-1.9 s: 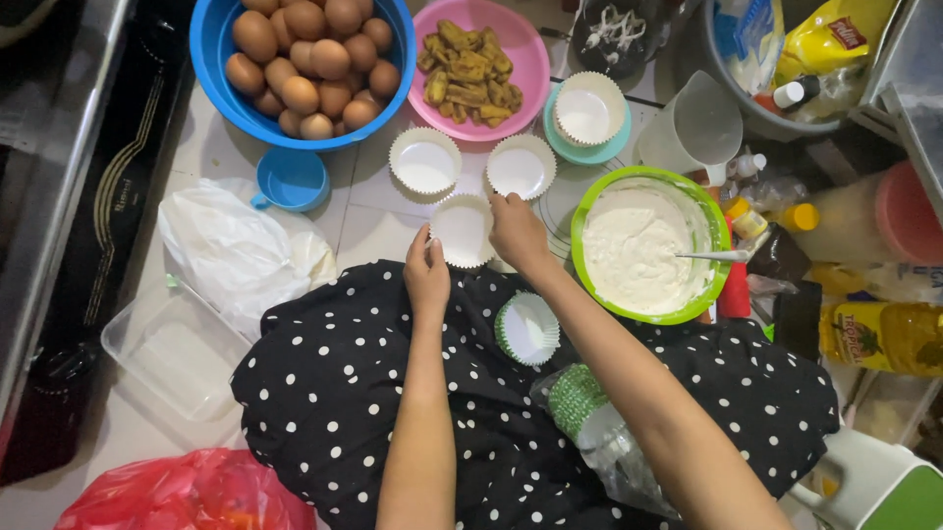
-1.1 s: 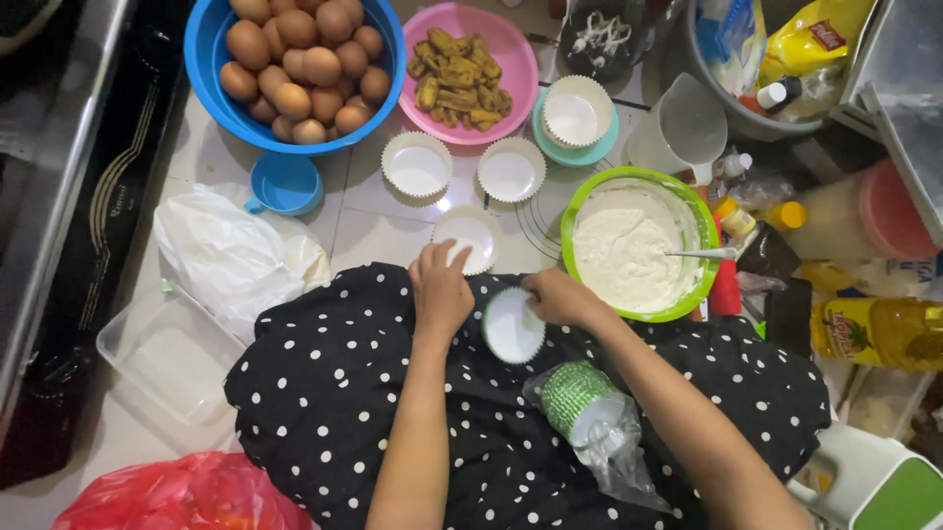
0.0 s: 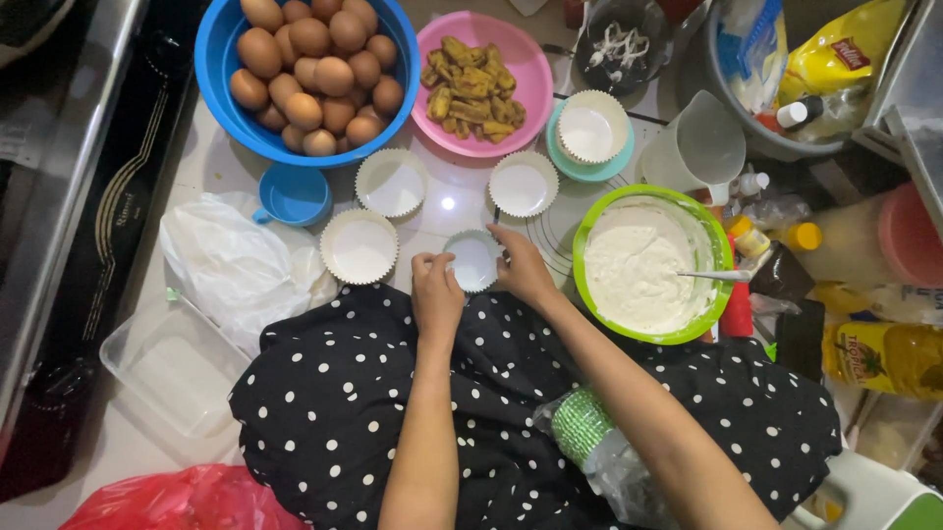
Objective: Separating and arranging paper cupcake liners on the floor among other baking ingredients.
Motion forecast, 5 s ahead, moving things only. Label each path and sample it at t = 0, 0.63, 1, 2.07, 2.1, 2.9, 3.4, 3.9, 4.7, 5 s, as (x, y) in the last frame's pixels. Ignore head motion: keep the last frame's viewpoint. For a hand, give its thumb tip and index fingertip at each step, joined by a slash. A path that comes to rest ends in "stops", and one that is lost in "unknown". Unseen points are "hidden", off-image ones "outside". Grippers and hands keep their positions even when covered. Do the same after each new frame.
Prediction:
green patterned cupcake liner stack: (471, 261) (469, 263) (471, 261) (519, 319) (519, 319) (518, 319) (520, 317) (524, 319) (526, 323) (527, 327)
left hand: (449, 270)/(453, 259) (448, 275)/(443, 257) (437, 261)/(427, 255) (515, 360)/(508, 271) (515, 361)/(509, 272) (508, 348)/(509, 271) (512, 344)/(506, 273) (515, 342)/(511, 273) (514, 347)/(516, 277) (517, 351)/(518, 278)
right hand: (500, 260)/(492, 224) (507, 257)/(504, 250) (532, 262)/(512, 247) (502, 349)/(508, 314) (501, 351)/(508, 315) (504, 342)/(507, 316) (510, 340)/(510, 316) (514, 341)/(512, 315) (517, 343)/(516, 318) (519, 352)/(520, 328)

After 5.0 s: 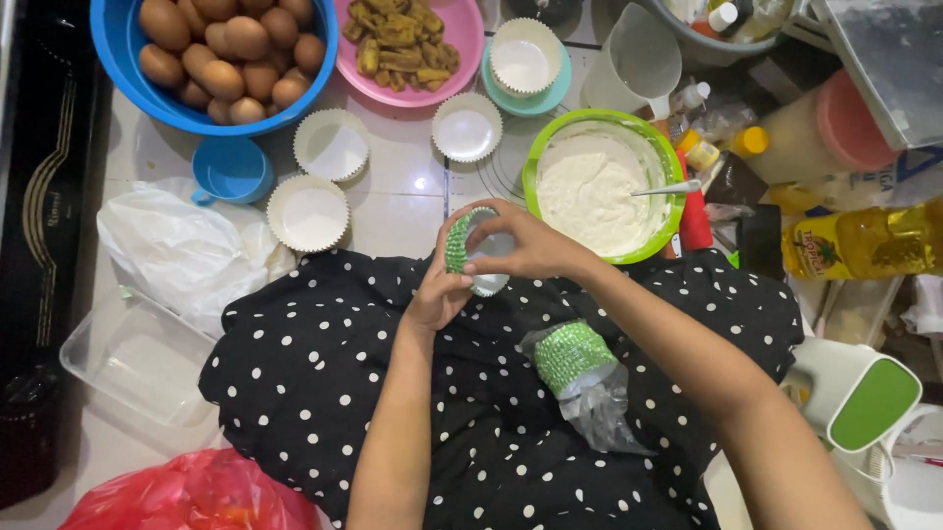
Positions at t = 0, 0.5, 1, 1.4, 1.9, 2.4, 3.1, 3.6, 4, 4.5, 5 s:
green patterned cupcake liner stack: (476, 250) (466, 245) (481, 193) (465, 271) (474, 255) (478, 258) (480, 259) (480, 260) (479, 260) (478, 259) (447, 251)
green patterned cupcake liner: hidden hidden (418, 212) (400, 188) stops
left hand: (469, 276)/(461, 205) (463, 265)/(454, 207) (405, 229)/(392, 197) (388, 223)/(368, 206) (499, 271)/(474, 210) (484, 272)/(480, 212) (476, 267)/(482, 210) (475, 264)/(484, 214) (470, 262)/(482, 213) (489, 267)/(481, 218) (452, 249)/(451, 209)
right hand: (467, 272)/(467, 251) (467, 260)/(465, 250) (498, 209)/(502, 204) (475, 277)/(477, 275) (479, 242)/(480, 243) (470, 248)/(475, 249) (471, 254)/(478, 254) (474, 260)/(481, 257) (475, 261)/(482, 258) (486, 260)/(486, 262) (499, 254)/(505, 258)

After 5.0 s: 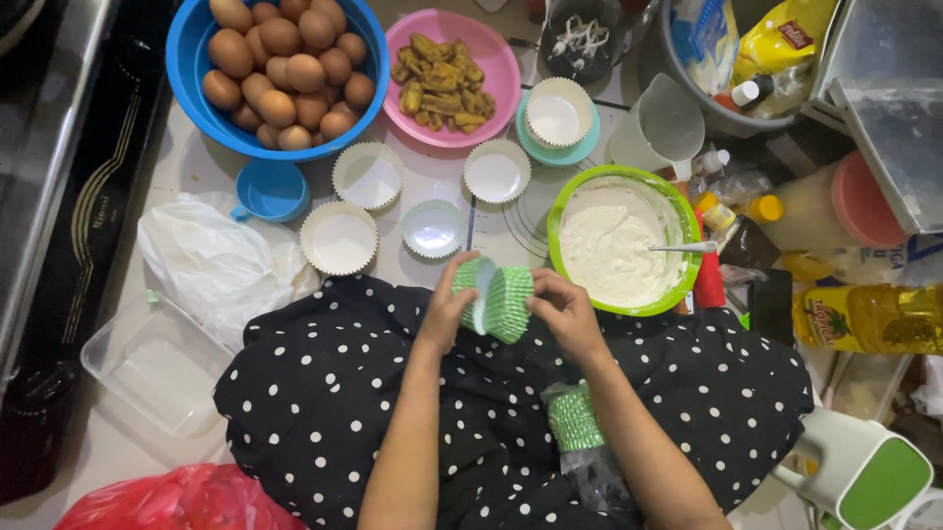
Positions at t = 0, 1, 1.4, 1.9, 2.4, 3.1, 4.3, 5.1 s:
green patterned cupcake liner stack: (473, 293) (524, 324) (526, 326) (520, 327) (403, 278) (476, 302) (426, 263) (473, 266)
green patterned cupcake liner: (508, 303) (495, 399) stops
green patterned cupcake liner: hidden hidden hidden hidden (493, 256) (494, 238) (495, 241) (488, 233)
left hand: (478, 292)/(480, 253) (496, 323)/(520, 268) (501, 328)/(523, 272) (497, 318)/(519, 269) (378, 268)/(370, 240) (454, 278)/(463, 255) (409, 265)/(389, 252) (460, 269)/(440, 238)
right hand: (524, 301)/(528, 305) (503, 322)/(502, 310) (505, 321)/(505, 311) (502, 317)/(501, 310) (515, 280)/(512, 269) (500, 294)/(504, 280) (504, 284)/(495, 267) (514, 283)/(498, 269)

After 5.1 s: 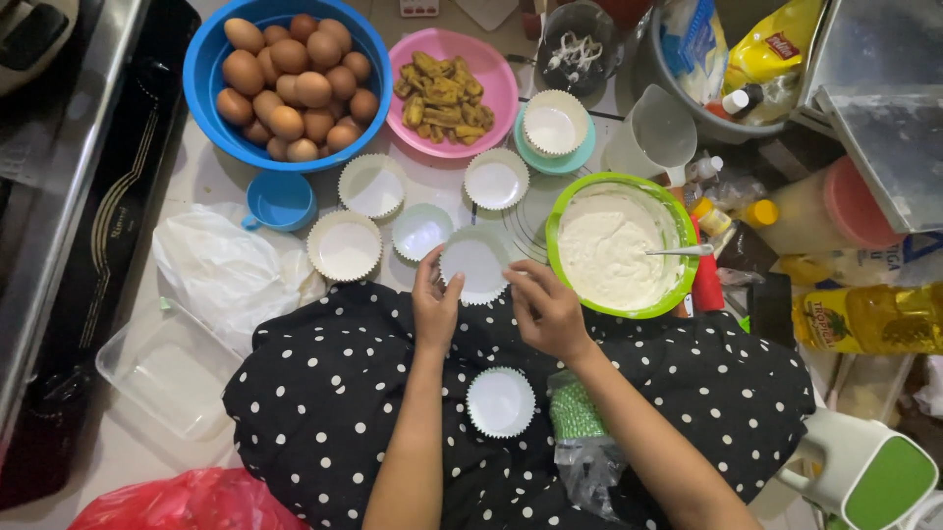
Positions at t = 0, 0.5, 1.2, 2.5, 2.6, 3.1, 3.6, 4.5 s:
white paper cupcake liner: (345, 246) (345, 246) (345, 246) (326, 240) (322, 238) (398, 213) (419, 256) (457, 288)
white paper cupcake liner: (497, 178) (497, 178) (497, 178) (483, 174) (494, 162) (396, 183) (437, 229) (478, 279)
green patterned cupcake liner stack: (474, 265) (490, 274) (424, 269) (425, 249) stops
green patterned cupcake liner: (497, 238) (497, 238) (483, 248) (477, 208) stops
left hand: (465, 275)/(446, 246) (460, 281)/(457, 250) (407, 278)/(395, 262) (378, 268)/(372, 253) (378, 266)/(368, 250) (405, 266)/(418, 273) (376, 279)/(380, 238) (438, 292)/(431, 236)
right hand: (516, 288)/(501, 274) (537, 276)/(530, 264) (505, 290)/(492, 272) (480, 248)/(469, 204) (491, 233)/(478, 190) (438, 257)/(428, 233) (453, 297)/(459, 295) (497, 290)/(497, 225)

